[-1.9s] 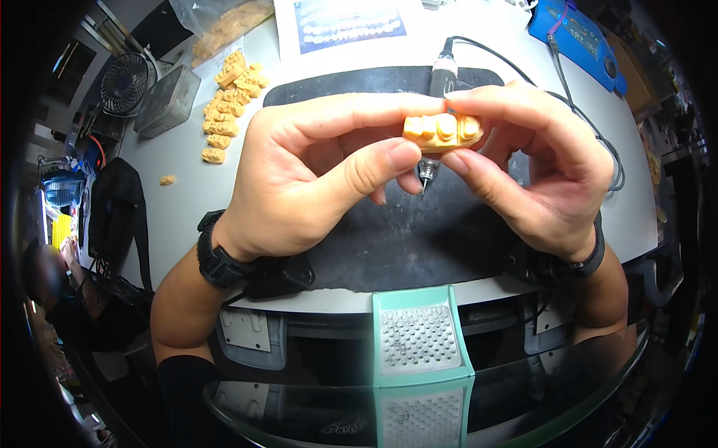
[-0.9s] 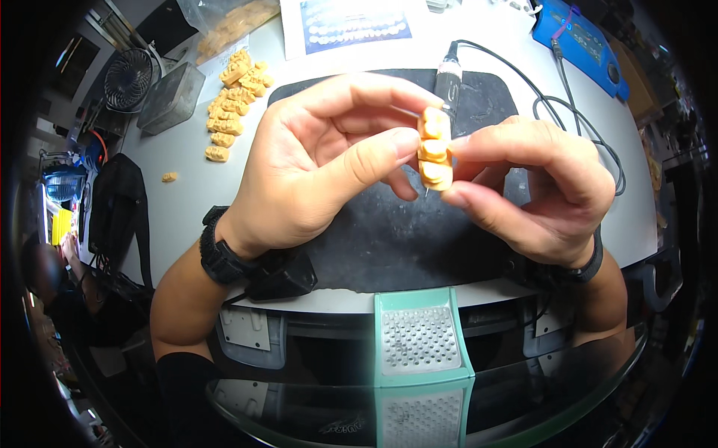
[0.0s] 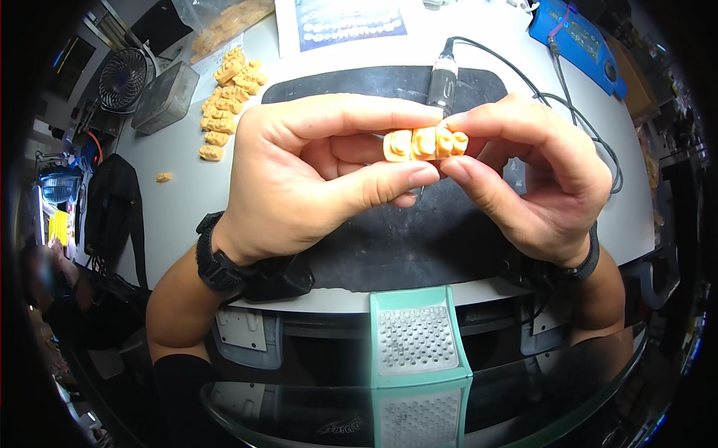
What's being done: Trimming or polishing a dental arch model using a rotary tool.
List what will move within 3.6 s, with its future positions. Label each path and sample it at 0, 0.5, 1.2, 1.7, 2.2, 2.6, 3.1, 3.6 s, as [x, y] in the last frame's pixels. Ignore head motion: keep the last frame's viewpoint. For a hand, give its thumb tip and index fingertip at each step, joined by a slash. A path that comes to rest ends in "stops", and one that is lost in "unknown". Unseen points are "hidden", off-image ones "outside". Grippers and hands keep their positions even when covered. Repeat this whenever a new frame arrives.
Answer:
yellow dental arch model: [425, 144] [425, 151] [423, 144] [421, 136] [419, 133] [410, 126] [393, 118] [389, 115]
dark gray rotary handpiece: [439, 103] [439, 103] [439, 103] [439, 103] [439, 103] [439, 101] [495, 51] [586, 85]
left hand: [414, 183]/[427, 108] [412, 181]/[425, 113] [414, 178]/[422, 112] [412, 171]/[422, 105] [410, 164]/[418, 98] [401, 153]/[416, 91] [394, 140]/[408, 96] [388, 136]/[403, 94]
right hand: [460, 165]/[462, 122] [463, 174]/[466, 130] [471, 172]/[492, 130] [476, 171]/[486, 112] [494, 143]/[512, 79] [422, 150]/[430, 137] [510, 58]/[498, 50] [565, 57]/[537, 30]

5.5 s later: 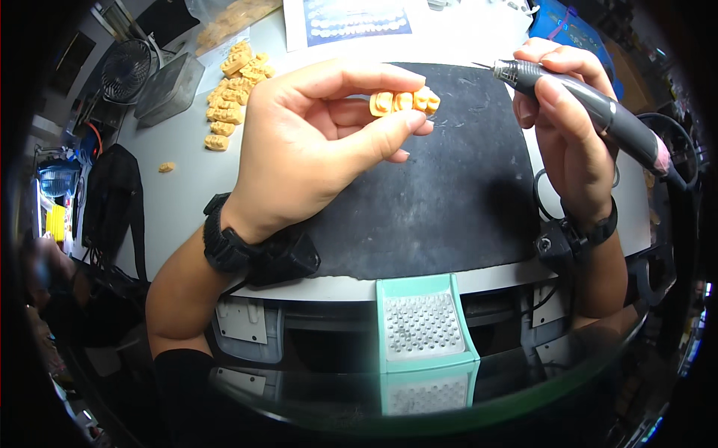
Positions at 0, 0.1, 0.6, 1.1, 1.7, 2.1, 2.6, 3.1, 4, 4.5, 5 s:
yellow dental arch model: [404, 103] [403, 100] [401, 101] [399, 102] [398, 102] [403, 103] [405, 105] [409, 109] [411, 113] [424, 134] [421, 128]
dark gray rotary handpiece: [590, 108] [589, 104] [588, 105] [589, 110] [593, 120] [585, 123] [589, 130] [597, 156] [590, 154] [598, 171] [596, 136]
right hand: [556, 98]/[541, 58] [544, 88]/[533, 54] [541, 92]/[530, 59] [537, 98]/[527, 62] [544, 116]/[533, 75] [544, 123]/[532, 76] [538, 128]/[531, 77] [534, 170]/[551, 116] [533, 149]/[545, 106] [544, 164]/[556, 127] [538, 131]/[545, 92]

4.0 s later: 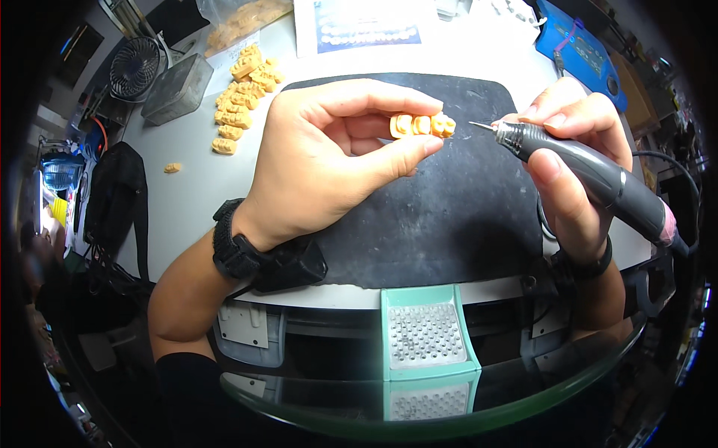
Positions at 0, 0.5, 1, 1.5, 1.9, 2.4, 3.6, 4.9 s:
yellow dental arch model: [422, 127] [434, 148] [431, 142] [435, 130] [431, 128] [430, 135] [436, 145] [436, 146]
dark gray rotary handpiece: [592, 172] [599, 190] [599, 156] [603, 140] [601, 141] [612, 165] [595, 197] [590, 208]
left hand: [424, 149]/[434, 105] [430, 176]/[437, 131] [429, 166]/[438, 121] [440, 158]/[447, 121] [435, 155]/[442, 116] [430, 158]/[432, 114] [430, 166]/[440, 116] [433, 168]/[442, 109]
right hand: [539, 166]/[551, 125] [549, 182]/[562, 146] [544, 148]/[552, 111] [546, 111]/[549, 82] [546, 116]/[541, 80] [554, 163]/[555, 122] [535, 192]/[560, 154] [524, 200]/[562, 161]

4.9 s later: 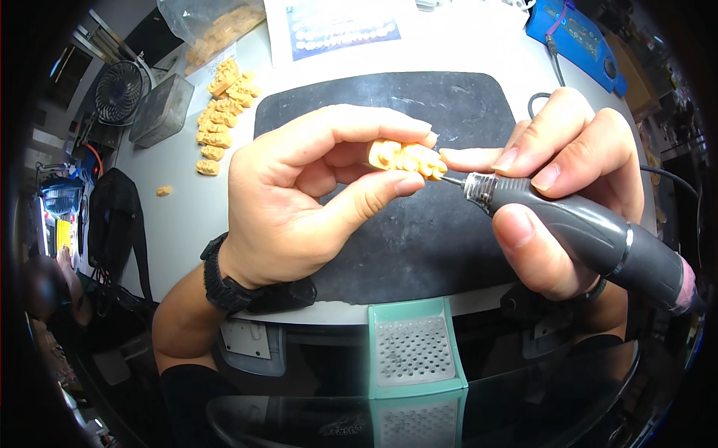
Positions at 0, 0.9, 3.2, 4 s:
left hand: [405, 183]/[411, 117] [412, 191]/[426, 137] [417, 203]/[425, 141] [416, 202]/[429, 128]
right hand: [506, 220]/[551, 173] [521, 227]/[554, 186] unknown

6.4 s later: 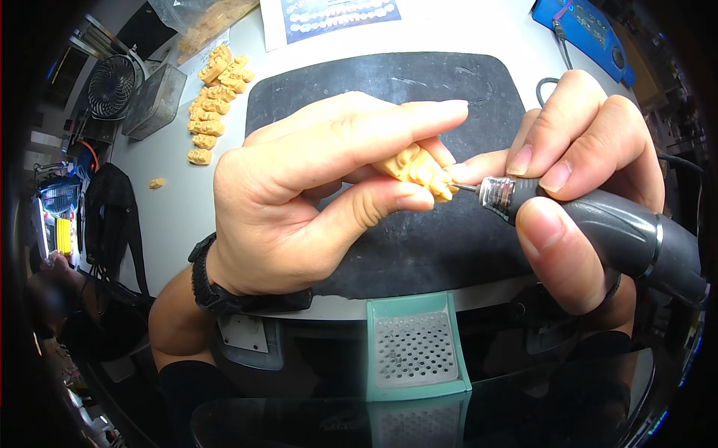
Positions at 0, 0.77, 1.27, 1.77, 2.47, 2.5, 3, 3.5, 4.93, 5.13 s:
yellow dental arch model: [416, 168] [417, 169] [414, 170] [413, 168] [413, 164] [410, 163] [415, 170] hidden [416, 154] [415, 153]
right hand: [529, 234]/[563, 182] [529, 245]/[570, 185] [529, 240]/[564, 181] [538, 241]/[570, 184] [536, 233]/[565, 179] [527, 231]/[556, 180] [529, 246]/[566, 188] [524, 244]/[564, 187] [536, 246]/[572, 190] [526, 249]/[566, 192]

